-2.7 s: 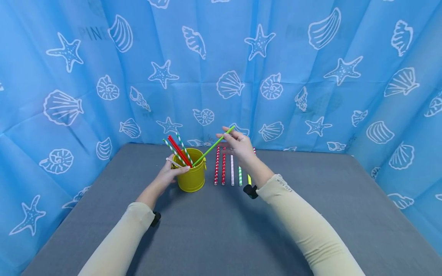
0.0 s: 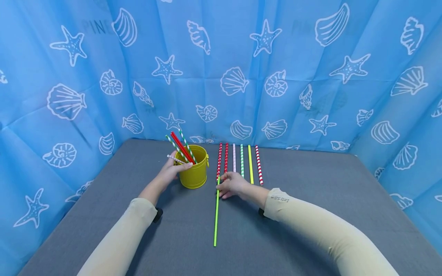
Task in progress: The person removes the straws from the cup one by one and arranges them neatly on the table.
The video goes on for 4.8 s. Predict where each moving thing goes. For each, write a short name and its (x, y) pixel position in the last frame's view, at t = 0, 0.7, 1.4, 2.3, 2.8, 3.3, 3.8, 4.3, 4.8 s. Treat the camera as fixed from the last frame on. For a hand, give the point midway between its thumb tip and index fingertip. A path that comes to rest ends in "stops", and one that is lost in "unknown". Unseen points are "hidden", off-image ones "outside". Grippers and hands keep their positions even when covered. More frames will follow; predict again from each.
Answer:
solid lime green straw: (217, 211) (217, 215) (208, 216) (209, 216) (213, 217) stops
right hand: (221, 184) (222, 188) (217, 195) (213, 203) (215, 202) (216, 203) stops

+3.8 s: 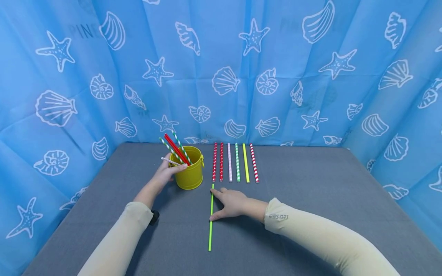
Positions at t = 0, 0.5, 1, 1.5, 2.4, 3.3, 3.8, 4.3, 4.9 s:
teal and white striped straw: (183, 150) (183, 150) (183, 150) (183, 150) (183, 150) (181, 149) (191, 145) (201, 134) (215, 134)
right hand: (214, 204) (215, 205) (215, 205) (215, 187) (187, 143) (184, 146) (192, 142) (204, 123) (220, 116)

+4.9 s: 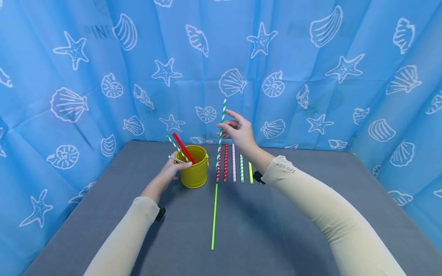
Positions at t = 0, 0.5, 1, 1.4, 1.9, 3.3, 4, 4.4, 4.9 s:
teal and white striped straw: (221, 134) (228, 156) (228, 182) (229, 187) (230, 195) (227, 215) stops
right hand: (226, 117) (233, 137) (232, 160) (233, 165) (234, 173) (228, 196) (228, 204) stops

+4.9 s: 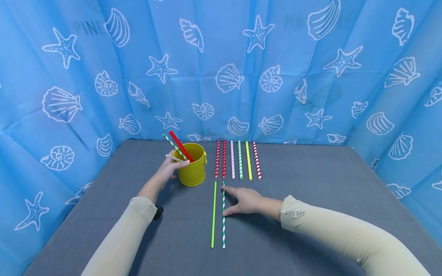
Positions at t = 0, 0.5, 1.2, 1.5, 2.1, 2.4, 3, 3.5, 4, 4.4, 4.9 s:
solid red straw: (184, 149) (184, 149) (184, 149) (184, 149) (188, 145) (192, 140) (205, 125) (223, 138) (231, 160) (233, 180) (237, 193)
right hand: (226, 201) (217, 166) (189, 142) (185, 144) (189, 140) (192, 134) (210, 108) (226, 116) (234, 139) (237, 156) (239, 168)

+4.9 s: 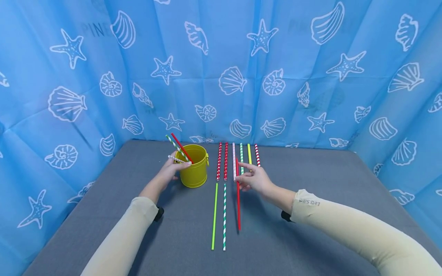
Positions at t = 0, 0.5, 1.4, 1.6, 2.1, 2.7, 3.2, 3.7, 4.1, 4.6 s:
solid red straw: (238, 195) (237, 210) (237, 217) stops
right hand: (241, 170) (241, 185) (240, 193) (240, 192) (239, 199) (239, 200) (237, 197) (235, 177) (215, 148) (186, 144)

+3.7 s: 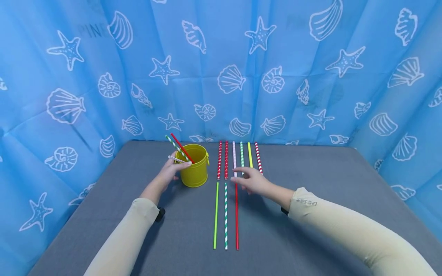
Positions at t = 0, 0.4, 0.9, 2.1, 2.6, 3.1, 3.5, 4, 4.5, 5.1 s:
green and white striped straw: (180, 151) (180, 151) (180, 151) (180, 153) (185, 146) (197, 134) (213, 125) (232, 137) (241, 154) (244, 173)
right hand: (235, 176) (215, 147) (186, 144) (180, 150) (185, 139) (201, 120) (219, 109) (237, 115) (246, 133) (249, 150)

